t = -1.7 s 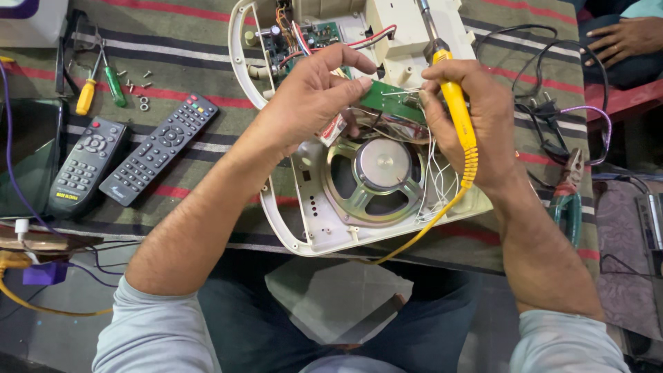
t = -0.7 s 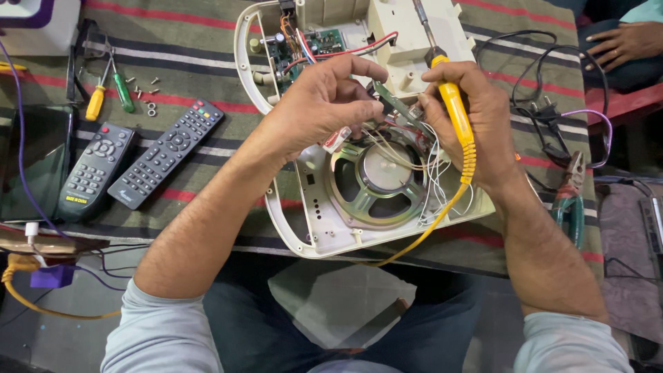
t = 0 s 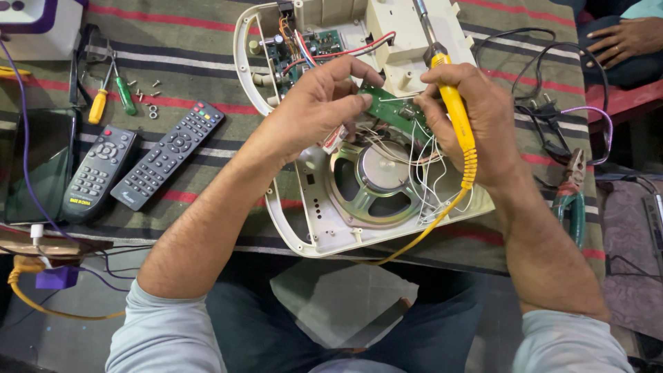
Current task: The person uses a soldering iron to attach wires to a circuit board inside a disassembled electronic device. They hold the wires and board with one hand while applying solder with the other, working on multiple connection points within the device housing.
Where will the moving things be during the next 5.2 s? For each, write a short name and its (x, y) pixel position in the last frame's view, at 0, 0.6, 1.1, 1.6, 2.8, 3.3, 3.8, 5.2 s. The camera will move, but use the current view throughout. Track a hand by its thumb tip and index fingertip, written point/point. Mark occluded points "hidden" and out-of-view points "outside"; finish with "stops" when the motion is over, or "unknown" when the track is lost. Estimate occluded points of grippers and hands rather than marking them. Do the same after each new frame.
yellow soldering iron: (443, 75) (459, 70) (502, 266) (530, 154) (464, 245) (462, 237) (467, 232) (469, 232)
narrow green circuit board with white wires: (396, 111) (407, 126) (419, 125) (419, 130) (419, 131) (420, 132) (419, 132) (416, 138)
small red and white box: (335, 139) (331, 148) (339, 152) (338, 156) (337, 158) stops
left hand: (369, 100)/(380, 87) (369, 127)/(397, 112) (376, 132)/(399, 111) (378, 136)/(403, 114) (377, 138)/(401, 117) (377, 139)/(404, 116) (379, 136)/(406, 116) (375, 139)/(405, 123)
right hand: (422, 100)/(430, 80) (437, 87)/(445, 68) (550, 326)/(526, 251) (562, 181)/(553, 142) (464, 252)/(468, 229) (461, 242)/(466, 220) (464, 238)/(470, 220) (465, 234)/(471, 215)

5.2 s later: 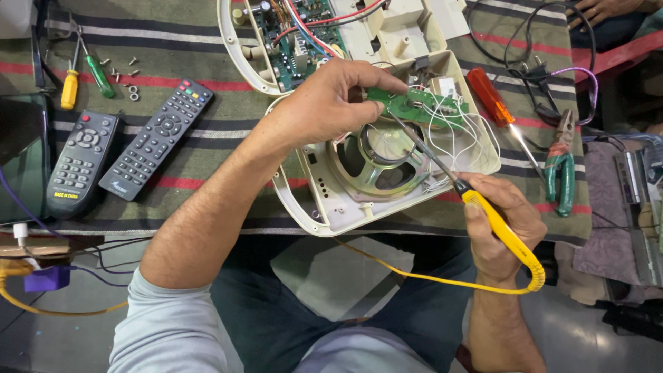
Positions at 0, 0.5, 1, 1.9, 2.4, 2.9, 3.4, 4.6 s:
yellow soldering iron: (472, 198) (471, 196) (473, 198) (474, 197) (470, 201) (465, 204) (456, 209) (456, 209)
right hand: (469, 201)/(474, 181) (470, 199)/(474, 178) (471, 200)/(474, 181) (474, 200)/(477, 185) (472, 203)/(471, 186) (463, 204)/(465, 186) (456, 209)/(458, 189) (457, 208)/(458, 192)

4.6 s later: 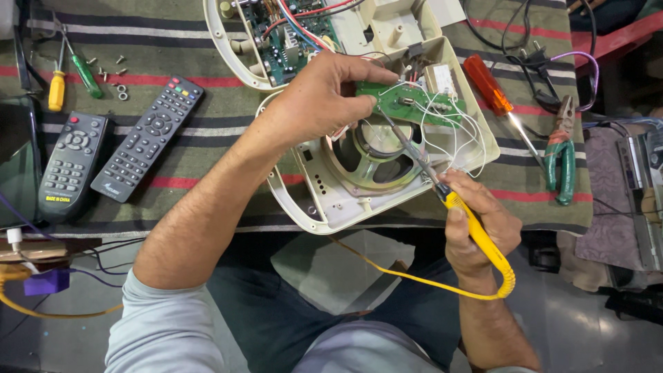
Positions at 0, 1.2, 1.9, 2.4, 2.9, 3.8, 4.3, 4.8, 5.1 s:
yellow soldering iron: (454, 201) (447, 203) (447, 204) (449, 203) (448, 202) (449, 199) (437, 203) stops
right hand: (455, 201)/(455, 184) (443, 202)/(449, 184) (441, 204)/(449, 185) (443, 203)/(450, 184) (445, 202)/(449, 185) (445, 202)/(452, 181) (429, 205)/(442, 188) stops

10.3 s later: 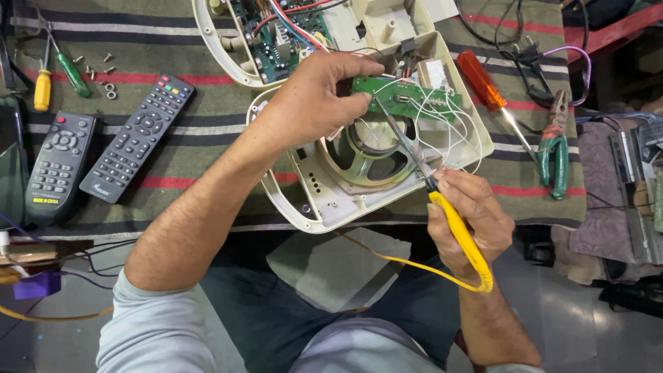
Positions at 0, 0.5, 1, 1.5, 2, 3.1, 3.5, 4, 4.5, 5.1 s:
yellow soldering iron: (437, 199) (444, 194) (446, 194) (450, 196) (455, 192) (439, 204) (437, 206) (431, 209) (434, 207) (455, 190)
right hand: (430, 200)/(441, 184) (440, 195)/(448, 176) (446, 194)/(451, 175) (451, 196)/(452, 178) (459, 195)/(457, 176) (433, 202)/(443, 187) (431, 205)/(442, 190) (424, 206)/(435, 195) (428, 204)/(439, 190) (456, 192)/(458, 176)

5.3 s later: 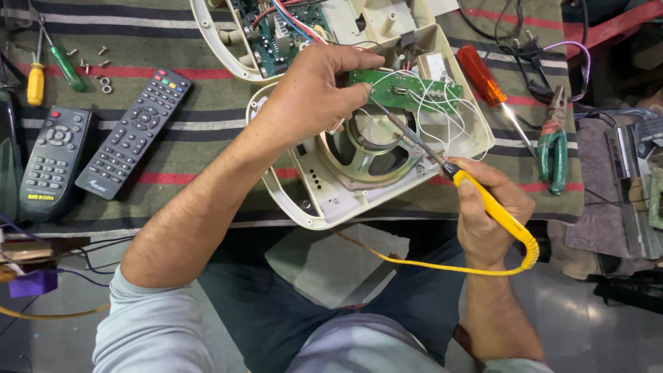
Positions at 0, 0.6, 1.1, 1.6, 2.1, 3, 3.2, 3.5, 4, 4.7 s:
yellow soldering iron: (462, 179) (457, 183) (462, 181) (431, 203) (431, 201) (459, 50) (439, 54) (439, 49) (445, 46) (504, 52)
narrow green circuit board with white wires: (406, 90) (406, 94) (406, 89) (406, 88) (405, 87) (392, 73) (386, 72) (389, 55) (393, 41) (402, 48)
small red and white box: (336, 125) (336, 126) (336, 125) (338, 125) (337, 125) (322, 99) (319, 101) (318, 96) (333, 91) hidden
left hand: (366, 92)/(383, 63) (366, 93)/(382, 60) (367, 90)/(378, 63) (369, 89)/(380, 63) (367, 89)/(379, 61) (353, 48)/(370, 57) (347, 45)/(367, 58) (341, 19)/(361, 14) (366, 41)/(341, 14) (388, 53)/outside
right hand: (465, 181)/(463, 163) (457, 183)/(458, 167) (466, 183)/(466, 163) (426, 205)/(436, 188) (428, 203)/(438, 187) (408, 94)/(438, 44) (410, 94)/(420, 55) (408, 86)/(421, 52) (409, 81)/(428, 46) (439, 94)/(480, 52)

